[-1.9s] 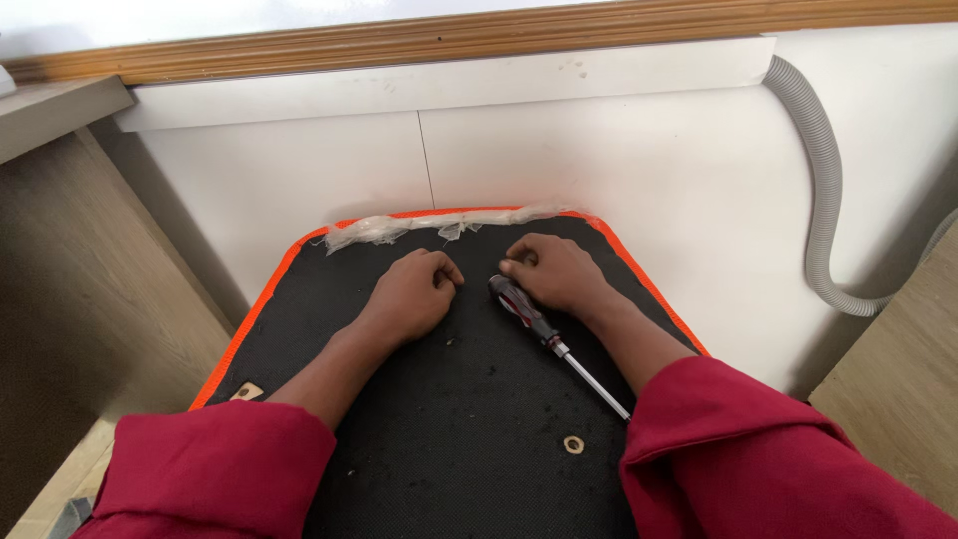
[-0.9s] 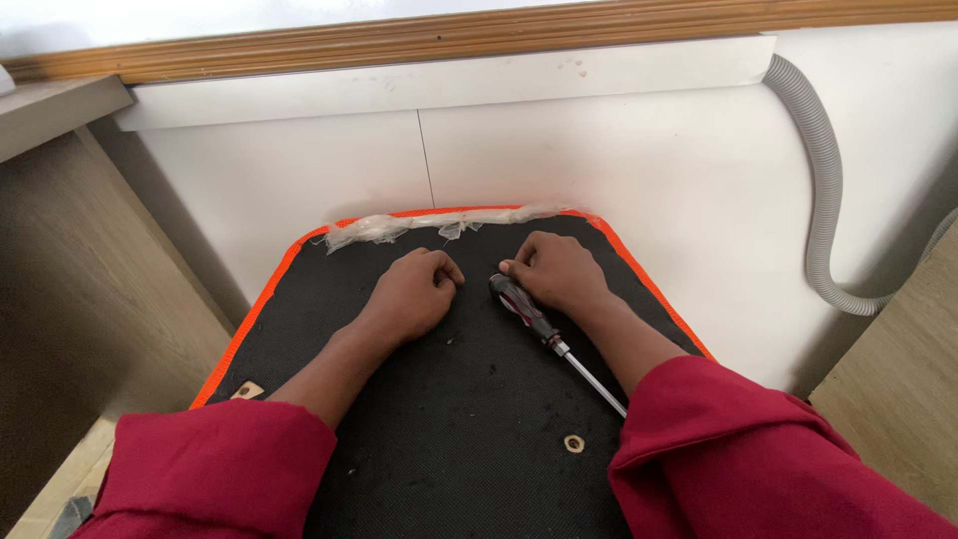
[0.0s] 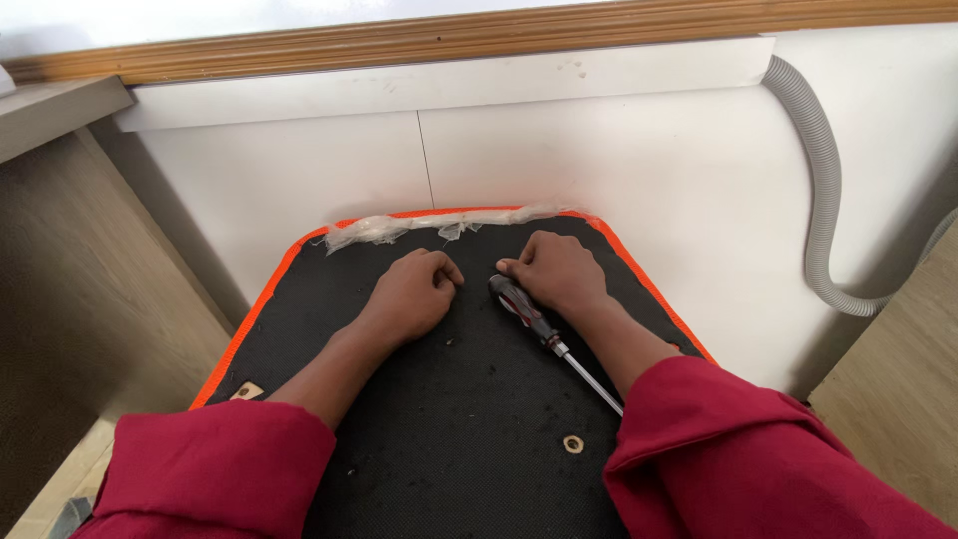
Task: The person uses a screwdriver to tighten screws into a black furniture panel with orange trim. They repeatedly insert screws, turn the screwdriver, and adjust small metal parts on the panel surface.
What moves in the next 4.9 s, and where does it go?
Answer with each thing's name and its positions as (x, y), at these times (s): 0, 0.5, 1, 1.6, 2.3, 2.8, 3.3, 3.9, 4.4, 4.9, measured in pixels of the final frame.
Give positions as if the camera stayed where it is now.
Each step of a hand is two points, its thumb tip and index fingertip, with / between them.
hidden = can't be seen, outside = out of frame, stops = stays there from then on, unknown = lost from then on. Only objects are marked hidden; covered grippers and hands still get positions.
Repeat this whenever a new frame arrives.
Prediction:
black and red screwdriver: (555, 343) (555, 343) (555, 343) (555, 343) (555, 343) (555, 343) (555, 343) (555, 343) (537, 322) (509, 207)
right hand: (504, 269)/(525, 271) (503, 270)/(516, 264) (505, 271)/(516, 261) (503, 266)/(518, 265) (505, 268)/(520, 266) (505, 268)/(515, 267) (501, 265)/(519, 263) (495, 258)/(519, 258) (481, 271)/(483, 246) (497, 190)/(515, 92)

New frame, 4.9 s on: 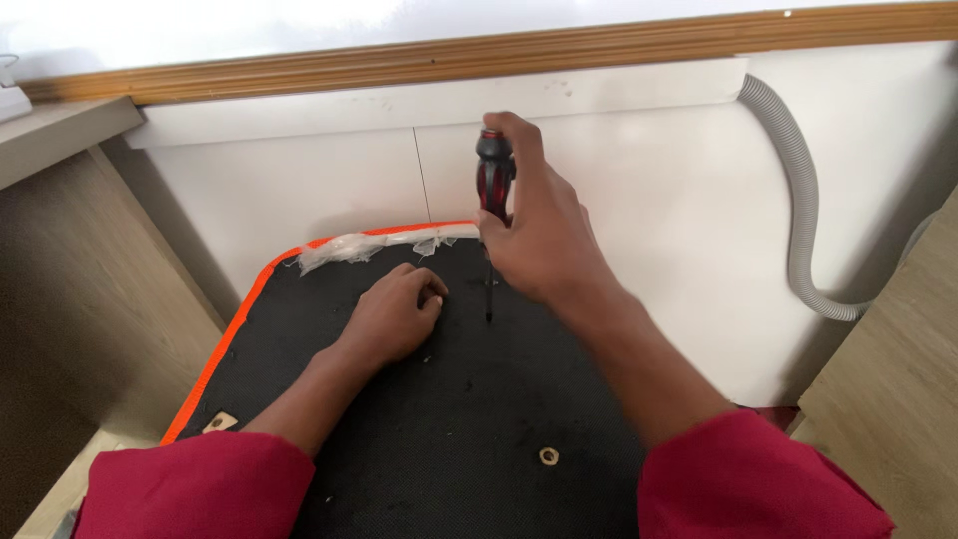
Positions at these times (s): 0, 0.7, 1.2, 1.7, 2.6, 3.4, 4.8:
black and red screwdriver: (491, 228) (539, 222) (536, 221) (532, 222) (523, 221) (498, 206) (505, 209)
left hand: (437, 300)/(439, 293) (495, 300)/(502, 288) (497, 280)/(491, 281) stops
right hand: (480, 210)/(496, 116) (536, 211)/(580, 139) (539, 207)/(584, 141) (532, 209)/(576, 142) (526, 210)/(551, 142) (481, 193)/(500, 122) (499, 198)/(508, 115)

